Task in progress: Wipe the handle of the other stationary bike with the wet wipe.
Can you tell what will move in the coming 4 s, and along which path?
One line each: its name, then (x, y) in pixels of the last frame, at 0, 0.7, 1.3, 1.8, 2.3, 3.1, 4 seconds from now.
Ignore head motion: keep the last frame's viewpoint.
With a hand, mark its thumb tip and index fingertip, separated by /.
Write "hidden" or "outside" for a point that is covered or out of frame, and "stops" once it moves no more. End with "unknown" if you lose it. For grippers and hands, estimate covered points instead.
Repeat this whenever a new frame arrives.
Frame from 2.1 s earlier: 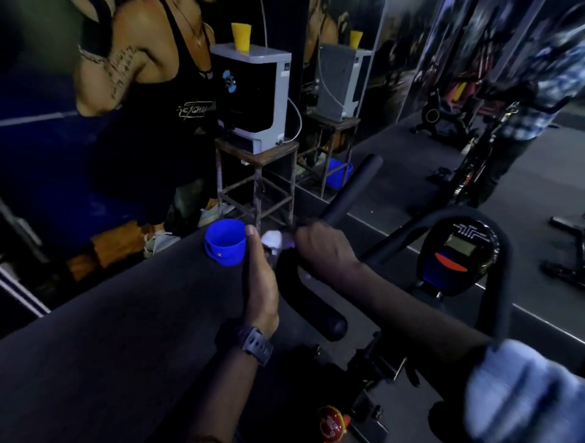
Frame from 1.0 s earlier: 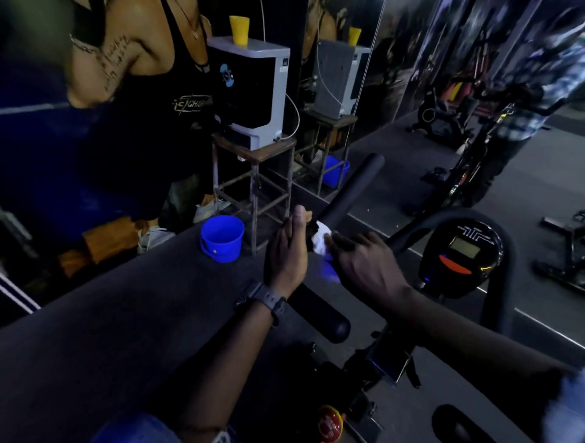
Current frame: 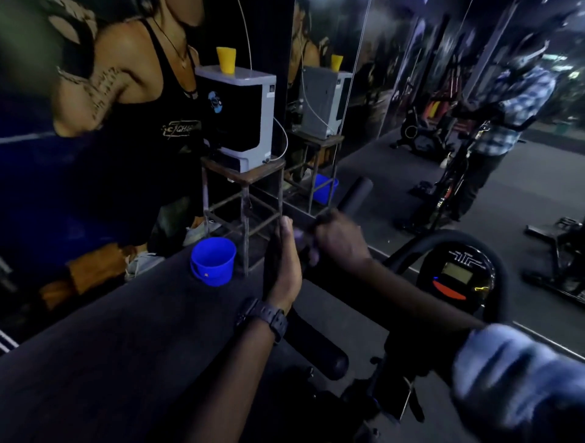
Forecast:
white wet wipe: (303, 240) (312, 247) (320, 252) (324, 236) (329, 219) (336, 212) (343, 386)
left hand: (284, 214)/(296, 217) (306, 202)/(324, 208) (303, 209)/(322, 211) (300, 197)/(321, 204) (296, 196)/(313, 204) (277, 201)/(307, 212) (284, 319)/(302, 310)
right hand: (315, 236)/(318, 226) (324, 244)/(327, 240) (321, 251)/(327, 245) (315, 242)/(313, 235) (335, 203)/(336, 201) (337, 209)/(345, 205) (352, 378)/(333, 395)

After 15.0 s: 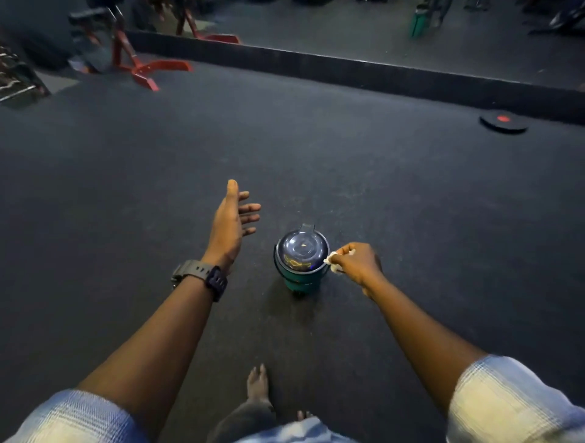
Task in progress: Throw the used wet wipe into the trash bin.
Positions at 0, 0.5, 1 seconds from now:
white wet wipe: (335, 261) (314, 212) (307, 193)
left hand: (231, 182)/(252, 195) (240, 119)/(260, 136) (253, 99)/(272, 118)
right hand: (328, 260)/(334, 262) (308, 210)/(313, 210) (301, 192)/(307, 192)

